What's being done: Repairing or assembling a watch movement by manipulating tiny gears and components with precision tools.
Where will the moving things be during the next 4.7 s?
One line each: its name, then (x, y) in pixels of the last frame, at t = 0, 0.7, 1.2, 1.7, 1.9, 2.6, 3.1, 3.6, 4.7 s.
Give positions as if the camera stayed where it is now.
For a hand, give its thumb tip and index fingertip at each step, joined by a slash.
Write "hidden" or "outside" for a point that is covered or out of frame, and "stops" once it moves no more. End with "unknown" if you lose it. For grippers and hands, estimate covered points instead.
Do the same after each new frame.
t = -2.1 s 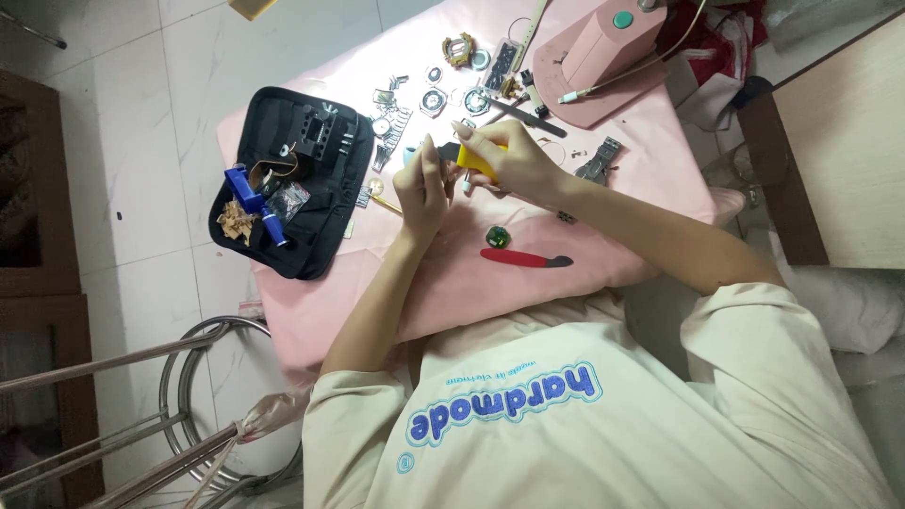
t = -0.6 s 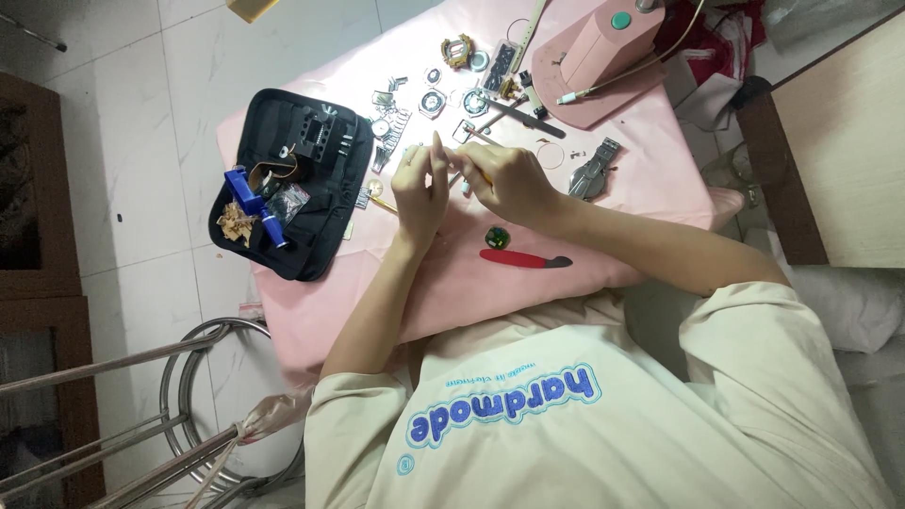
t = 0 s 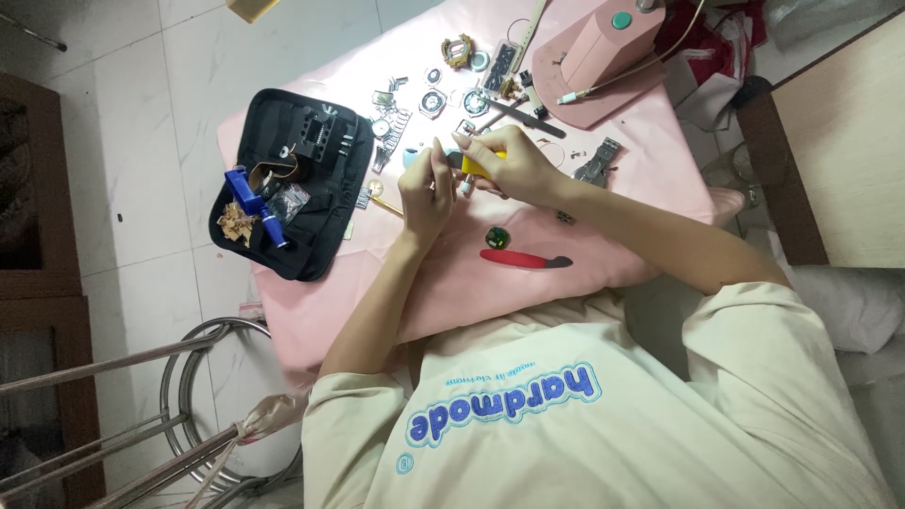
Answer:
yellow-handled case opener knife: (471, 164) (474, 157) (481, 152) (488, 155) (487, 156) (479, 169) (483, 169) (483, 168) (473, 183)
small watch movement: (444, 154) (440, 151) (437, 150) (441, 148) (446, 148) (448, 162) (444, 159) (448, 162) (455, 170)
left hand: (435, 151)/(451, 175) (423, 148)/(450, 162) (415, 147)/(446, 164) (434, 159)/(462, 164) (431, 153)/(460, 157) (442, 150)/(452, 169) (429, 157)/(453, 169) (444, 168)/(457, 165) (459, 179)/(455, 166)
right hand: (459, 138)/(474, 180) (464, 142)/(471, 167) (453, 164)/(455, 142) (451, 156)/(445, 143) (453, 161)/(446, 150) (451, 177)/(451, 154) (454, 176)/(449, 154) (456, 184)/(449, 158) (461, 173)/(454, 162)

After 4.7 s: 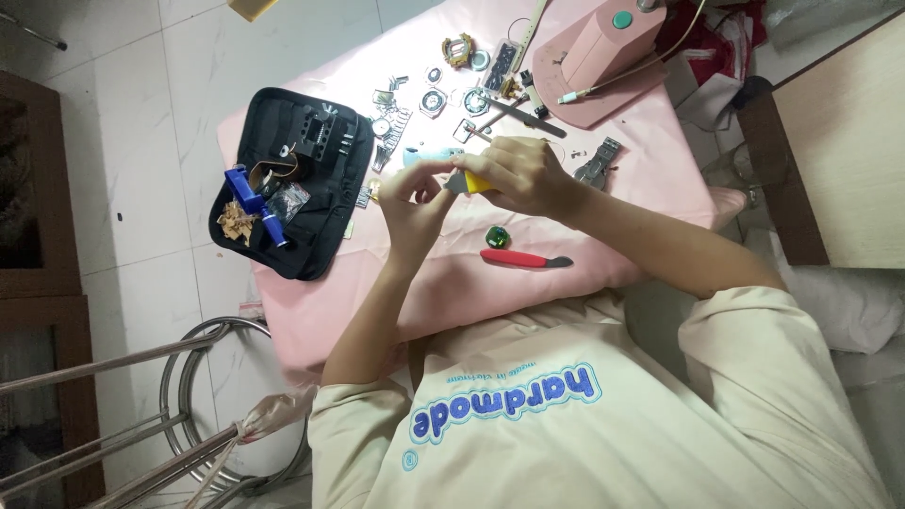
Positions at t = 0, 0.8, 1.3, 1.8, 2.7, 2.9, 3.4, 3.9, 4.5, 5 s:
yellow-handled case opener knife: (474, 182) (478, 176) (483, 163) (489, 152) (464, 220) stops
small watch movement: (455, 170) (451, 165) (453, 155) (422, 137) (449, 137) (450, 140) (457, 148) (460, 152) (457, 156) (460, 160)
left hand: (459, 179)/(455, 165) (453, 167)/(456, 159) (446, 162)/(454, 155) (410, 147)/(418, 137) (441, 147)/(446, 136) (440, 148)/(446, 139) (449, 153)/(456, 139) (450, 159)/(462, 149) stops
right hand: (461, 173)/(454, 161) (463, 169)/(451, 155) (464, 157)/(455, 149) (452, 176)/(456, 143) (464, 151)/(454, 136) (453, 168)/(449, 134) (461, 158)/(453, 142) (461, 162)/(453, 147) (451, 173)/(453, 148) (458, 164)/(455, 152)

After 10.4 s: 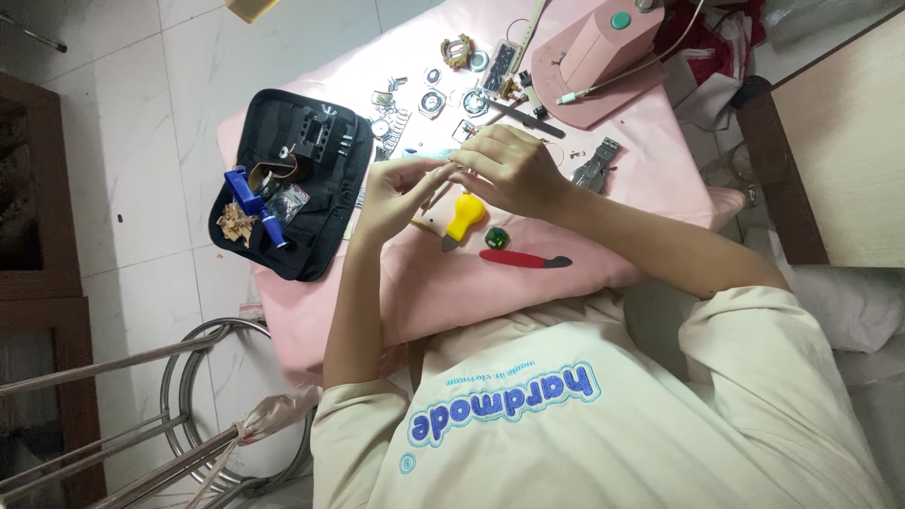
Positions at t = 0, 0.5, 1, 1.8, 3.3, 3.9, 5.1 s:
small watch movement: (457, 167) (391, 143) (410, 135) (404, 140) (431, 174) stops
thin precision screwdriver: (440, 195) (440, 195) (440, 195) (453, 192) (447, 165) (442, 163) (438, 165)
left hand: (450, 172)/(457, 163) (394, 148)/(390, 143) (404, 131)/(402, 129) (412, 147)/(403, 125) (433, 177)/(432, 172) (426, 181)/(429, 175) (427, 180)/(424, 176)
right hand: (450, 173)/(454, 158) (427, 217)/(432, 206) (449, 146)/(451, 140) (454, 184)/(455, 177) (448, 147)/(445, 143) (449, 160)/(443, 156) (443, 159)/(439, 157)

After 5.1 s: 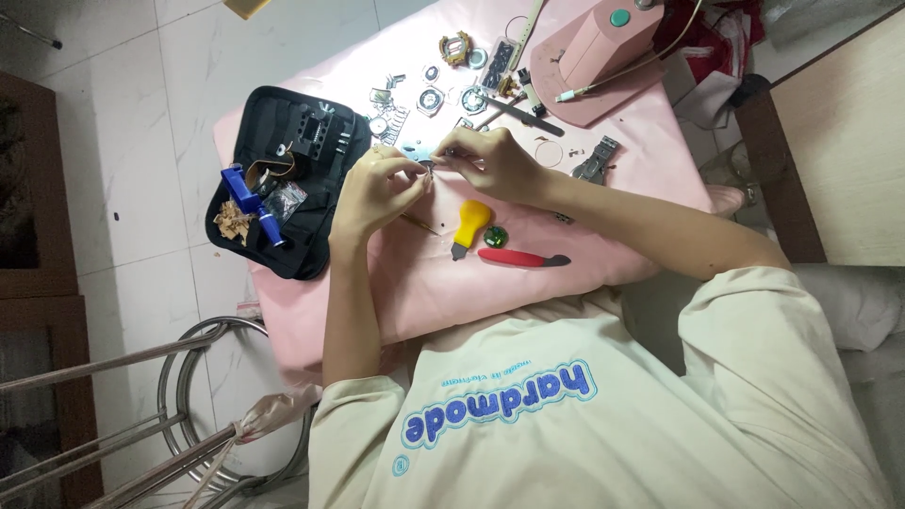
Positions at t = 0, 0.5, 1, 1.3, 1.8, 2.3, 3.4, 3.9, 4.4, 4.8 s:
thin precision screwdriver: (440, 164) (441, 164) (443, 166) (443, 162) (442, 159) (452, 144) (450, 149) (452, 146) (452, 152) (442, 160)
left hand: (426, 179)/(423, 175) (425, 178)/(422, 174) (427, 178)/(422, 175) (434, 175)/(426, 173) (435, 177)/(425, 172) (434, 177)/(427, 173) (428, 183)/(427, 178) (435, 170)/(433, 152) (435, 189)/(435, 185) (420, 198)/(422, 192)
right hand: (443, 157)/(439, 156) (442, 160)/(440, 158) (442, 167)/(442, 165) (444, 164)/(443, 162) (448, 145)/(448, 144) (448, 126)/(446, 126) (445, 144)/(445, 141) (448, 139)/(447, 138) (440, 157)/(445, 154) (440, 166)/(443, 167)

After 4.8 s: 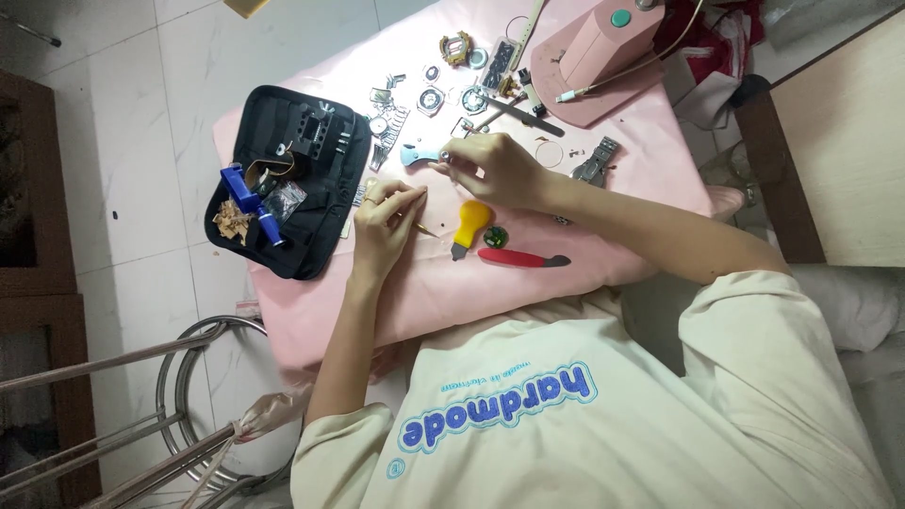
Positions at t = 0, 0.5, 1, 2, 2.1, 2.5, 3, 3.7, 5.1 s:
thin precision screwdriver: (443, 160) (433, 171) (433, 171) (413, 169) (412, 168) (407, 167) (414, 172) (418, 170) (428, 176)
right hand: (441, 166)/(444, 167) (436, 169)/(430, 171) (437, 167)/(432, 170) (410, 167)/(414, 174) (406, 167)/(413, 172) (399, 165)/(410, 171) (406, 170)/(417, 175) (410, 174)/(419, 167) (418, 170)/(425, 176)

